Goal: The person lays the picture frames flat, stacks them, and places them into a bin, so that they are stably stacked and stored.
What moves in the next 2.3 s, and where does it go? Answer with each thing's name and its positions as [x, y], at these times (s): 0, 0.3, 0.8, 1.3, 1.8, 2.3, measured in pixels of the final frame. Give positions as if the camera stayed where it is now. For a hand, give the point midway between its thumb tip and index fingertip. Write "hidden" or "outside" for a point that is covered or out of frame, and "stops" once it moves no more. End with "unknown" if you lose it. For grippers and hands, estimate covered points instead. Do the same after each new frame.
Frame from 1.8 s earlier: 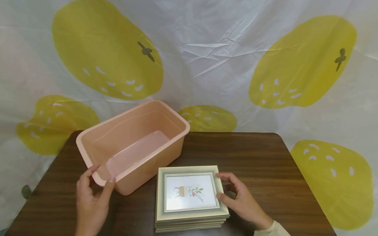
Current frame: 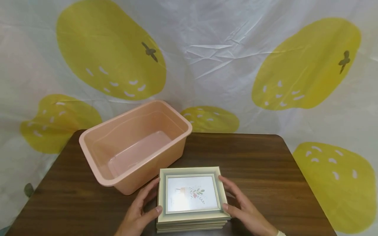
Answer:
stack of cream picture frames: [192, 196] [192, 196] [192, 196] [193, 198] [198, 197] [200, 191]
right hand: [222, 186] [221, 185] [220, 186] [223, 187] [228, 185] [233, 178]

